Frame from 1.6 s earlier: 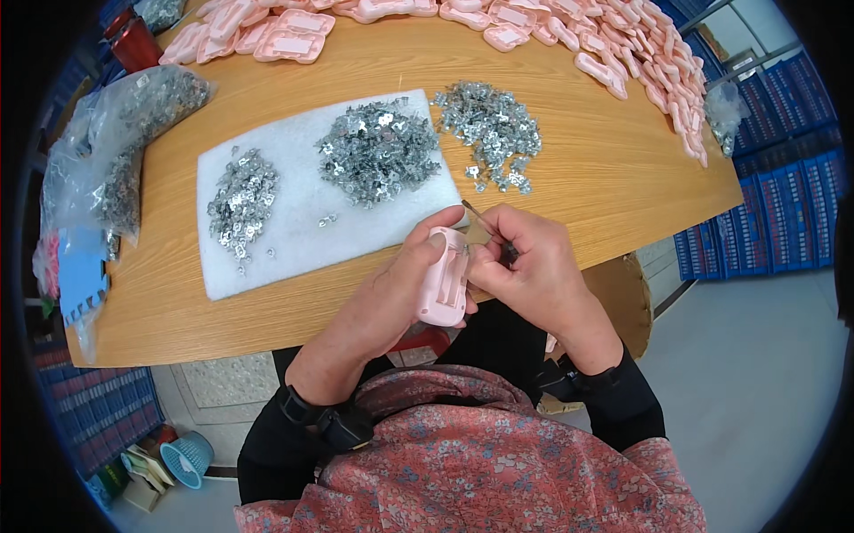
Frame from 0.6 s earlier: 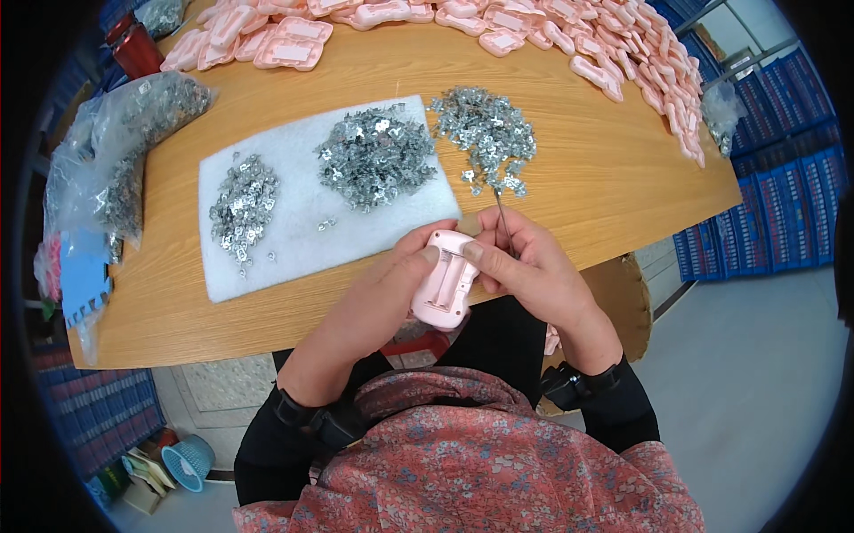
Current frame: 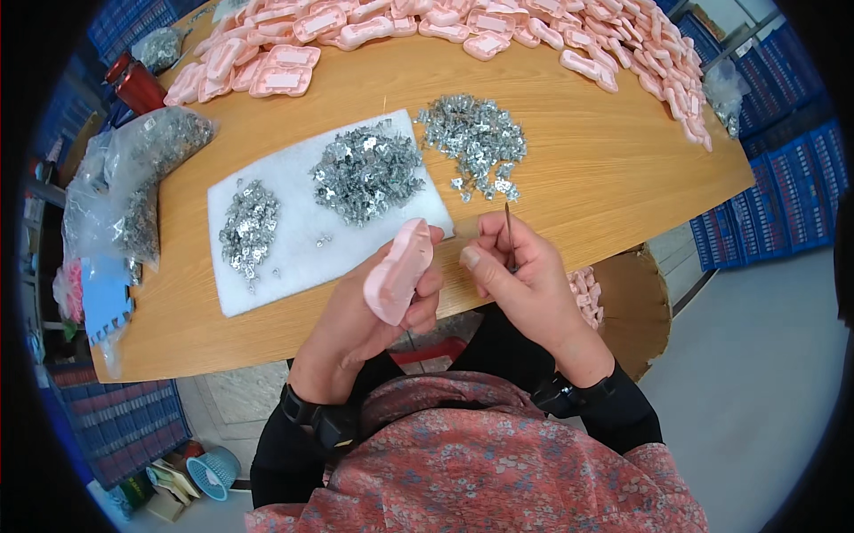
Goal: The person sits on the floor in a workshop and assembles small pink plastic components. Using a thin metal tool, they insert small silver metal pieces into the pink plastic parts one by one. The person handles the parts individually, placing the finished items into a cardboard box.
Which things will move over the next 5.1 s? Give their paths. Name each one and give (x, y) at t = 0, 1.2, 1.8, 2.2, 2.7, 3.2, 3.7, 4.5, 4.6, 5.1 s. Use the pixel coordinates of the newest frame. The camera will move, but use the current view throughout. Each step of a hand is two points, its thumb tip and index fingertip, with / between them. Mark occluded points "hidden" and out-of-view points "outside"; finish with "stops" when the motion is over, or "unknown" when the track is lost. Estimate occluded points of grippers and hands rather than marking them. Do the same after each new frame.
pink plastic battery housing: (399, 272) (449, 292) (333, 373) (269, 353) (319, 310) (357, 297) (363, 289) (369, 298) (372, 302) (385, 311)
thin metal screwdriver: (510, 237) (534, 269) (312, 255) (271, 262) (347, 248) (397, 264) (375, 286) (424, 250) (421, 235) (412, 254)
small silver metal contact: hidden hidden (267, 277) (277, 281) (294, 287) (342, 279) hidden hidden hidden hidden
left hand: (406, 240)/(443, 238) (403, 280)/(421, 250) (310, 349)/(369, 330) (234, 325)/(280, 299) (283, 276)/(326, 252) (325, 266)/(369, 243) (328, 257)/(370, 237) (340, 263)/(381, 239) (346, 267)/(381, 241) (378, 289)/(385, 265)
right hand: (469, 256)/(467, 242) (478, 301)/(486, 266) (314, 267)/(306, 254) (285, 275)/(276, 261) (312, 281)/(324, 266) (364, 274)/(371, 258) (380, 277)/(368, 262) (389, 263)/(392, 240) (387, 265)/(387, 248) (390, 270)/(392, 261)

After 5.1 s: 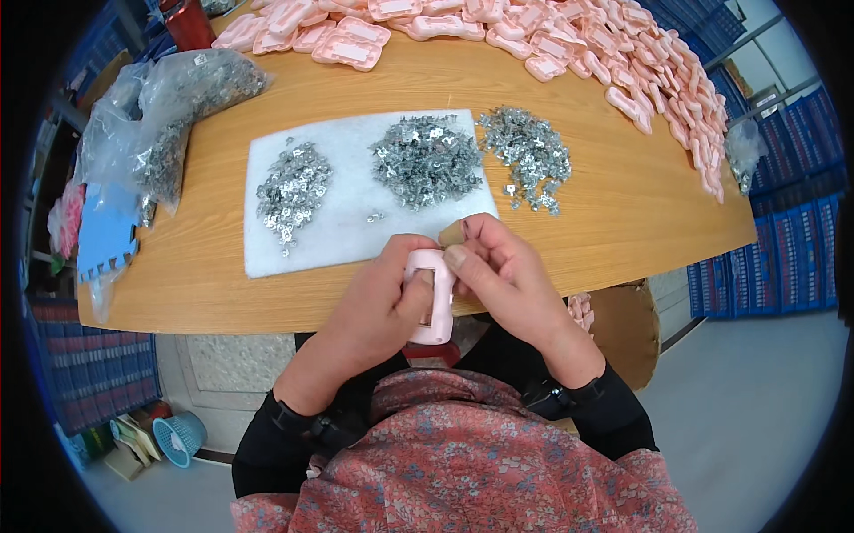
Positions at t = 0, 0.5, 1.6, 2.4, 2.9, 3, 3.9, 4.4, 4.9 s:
pink plastic battery housing: (430, 296) (391, 289) (341, 292) (355, 306) (436, 256) (446, 252) (445, 280) (447, 283) (452, 283)
thin metal screwdriver: (470, 245) (474, 252) (523, 220) (528, 208) (539, 246) (531, 256) (518, 252) (499, 264) (518, 257)
small silver metal contact: hidden hidden hidden (512, 201) (498, 237) (485, 244) (464, 249) (462, 258) hidden
left hand: (426, 273)/(432, 252) (399, 262)/(432, 261) (318, 270)/(350, 247) (336, 278)/(386, 252) (467, 257)/(465, 222) (477, 255)/(472, 218) (417, 226)/(474, 235) (425, 232)/(478, 252) (431, 236)/(477, 249)
right hand: (447, 257)/(446, 248) (436, 274)/(438, 250) (496, 230)/(501, 217) (519, 211)/(524, 200) (506, 245)/(516, 235) (497, 255)/(508, 241) (474, 255)/(485, 236) (475, 266)/(479, 244) (480, 256)/(486, 237)

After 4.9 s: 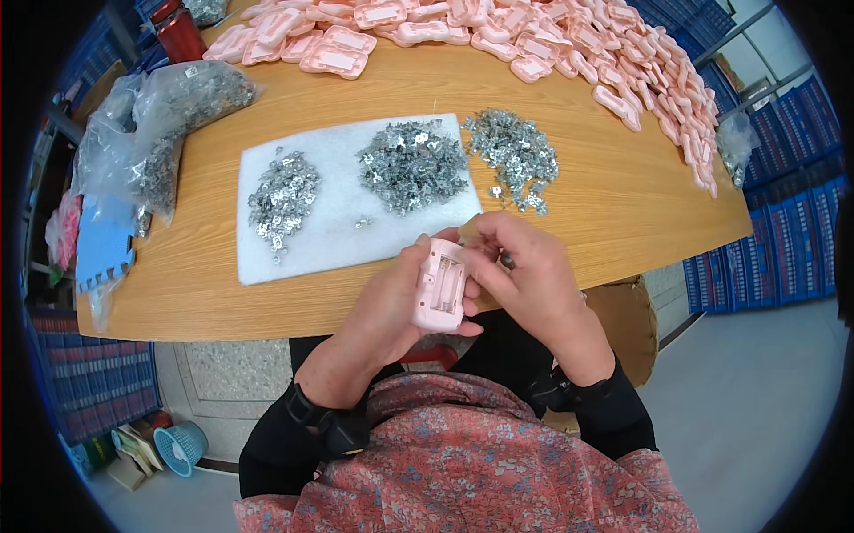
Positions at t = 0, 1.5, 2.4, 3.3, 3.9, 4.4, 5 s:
pink plastic battery housing: (440, 285) (445, 289) (446, 250) (372, 252) (389, 248) (396, 255) (413, 281)
thin metal screwdriver: (504, 257) hidden (501, 235) (443, 203) (459, 211) (472, 218) (452, 232)
left hand: (419, 239)/(465, 251) (433, 242)/(465, 236) (469, 247)/(462, 212) (385, 245)/(393, 204) (404, 248)/(405, 209) (427, 257)/(419, 218) (387, 234)/(436, 251)
right hand: (467, 258)/(473, 239) (469, 284)/(471, 264) (480, 246)/(490, 234) (413, 244)/(416, 215) (430, 240)/(437, 216) (447, 261)/(443, 230) (433, 257)/(436, 230)

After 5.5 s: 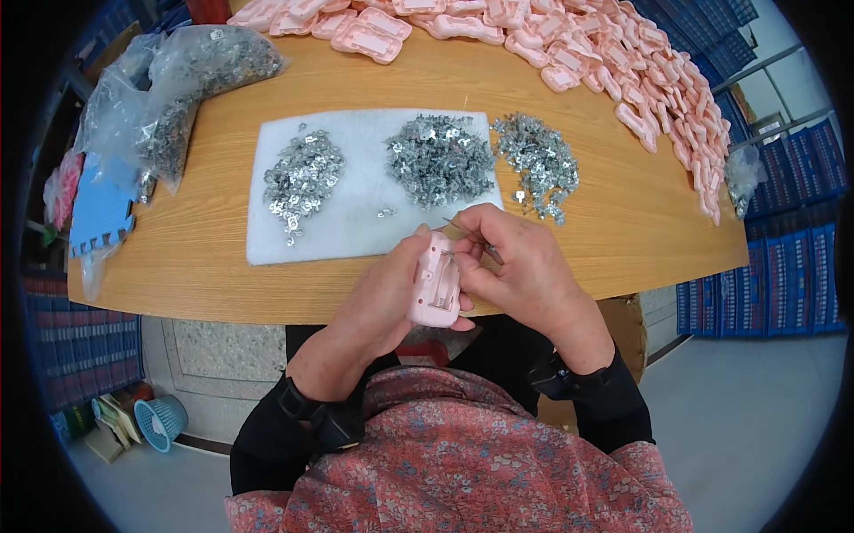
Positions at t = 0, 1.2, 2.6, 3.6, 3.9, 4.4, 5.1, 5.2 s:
pink plastic battery housing: (435, 280) (452, 307) (455, 295) (610, 363) hidden hidden hidden hidden
pink plastic battery housing: (367, 43) (367, 43) (367, 43) (367, 43) (367, 43) (375, 49) (442, 243) (445, 275)
thin metal screwdriver: (475, 240) (510, 263) (557, 274) (624, 290) (639, 293) (596, 217) (605, 222) (605, 222)
left hand: (423, 227)/(464, 256) (458, 286)/(469, 258) (495, 284)/(518, 302) (505, 307)/(510, 305) (494, 247)/(498, 251) (365, 59)/(388, 36) (428, 200)/(453, 188) (430, 246)/(456, 218)
right hand: (463, 262)/(466, 235) (486, 279)/(486, 259) (531, 294)/(511, 280) (642, 357)/(632, 357) (653, 286)/(638, 282) (604, 220)/(610, 213) (569, 231)/(574, 221) (554, 229)/(558, 218)

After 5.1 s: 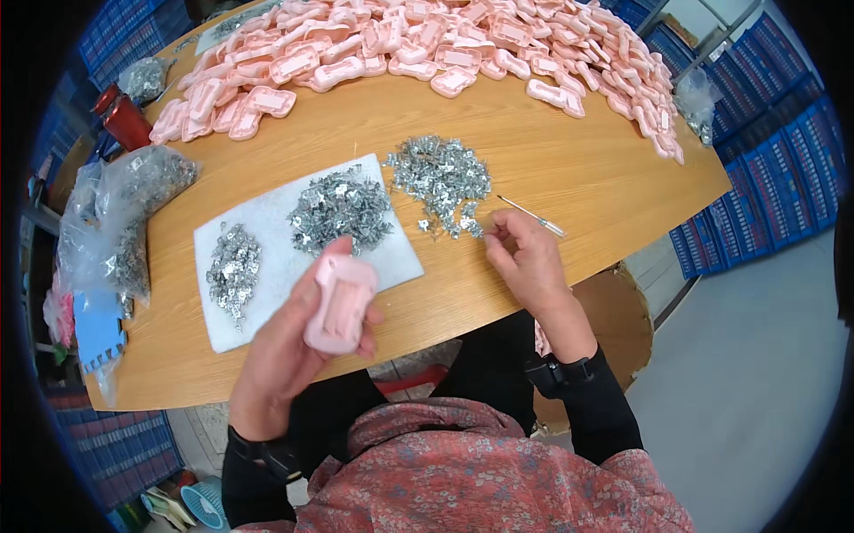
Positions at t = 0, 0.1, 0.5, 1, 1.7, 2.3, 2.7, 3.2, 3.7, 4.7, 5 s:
pink plastic battery housing: (340, 304) (352, 330) (344, 358) (343, 369) (325, 309) (329, 306) (354, 326) (360, 329) (360, 328) (382, 343) (372, 339)
silver metal double contact plate: (306, 280) (306, 280) (306, 280) (304, 281) (351, 308) (361, 301) (347, 303) hidden hidden hidden hidden
left hand: (306, 275)/(346, 246) (320, 314)/(359, 271) (329, 341)/(358, 313) (343, 370)/(370, 334) (344, 306)/(338, 263) (346, 299)/(336, 260) (315, 287)/(368, 286) (336, 287)/(386, 295) (336, 285)/(387, 295) (364, 321)/(377, 295) (359, 318)/(379, 300)
right hand: (492, 240)/(493, 229) (473, 244)/(473, 232) (420, 237)/(419, 224) (328, 284)/(313, 276) (366, 311)/(352, 289) (370, 309)/(370, 272) (361, 306)/(352, 279) (368, 302)/(361, 281) (369, 301)/(365, 282) (383, 310)/(389, 301) (386, 305)/(387, 291)

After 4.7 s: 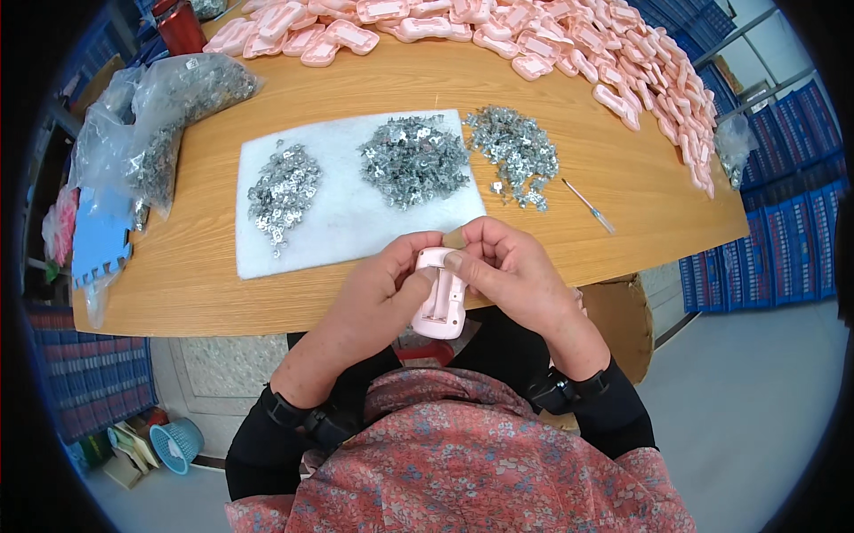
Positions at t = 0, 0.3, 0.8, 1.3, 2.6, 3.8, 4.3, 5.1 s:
pink plastic battery housing: (439, 293) (428, 288) (393, 271) (395, 275) (468, 298) (449, 242) (449, 241) (369, 307)
left hand: (428, 266)/(441, 244) (422, 262)/(442, 249) (401, 238)/(443, 246) (402, 243)/(443, 246) (452, 275)/(470, 272) (483, 244)/(472, 204) (481, 243)/(469, 203) (388, 310)/(402, 280)
right hand: (452, 258)/(454, 252) (464, 251)/(462, 239) (450, 261)/(457, 237) (442, 256)/(444, 228) (511, 275)/(504, 250) (503, 251)/(509, 233) (491, 253)/(495, 226) (405, 220)/(398, 204)

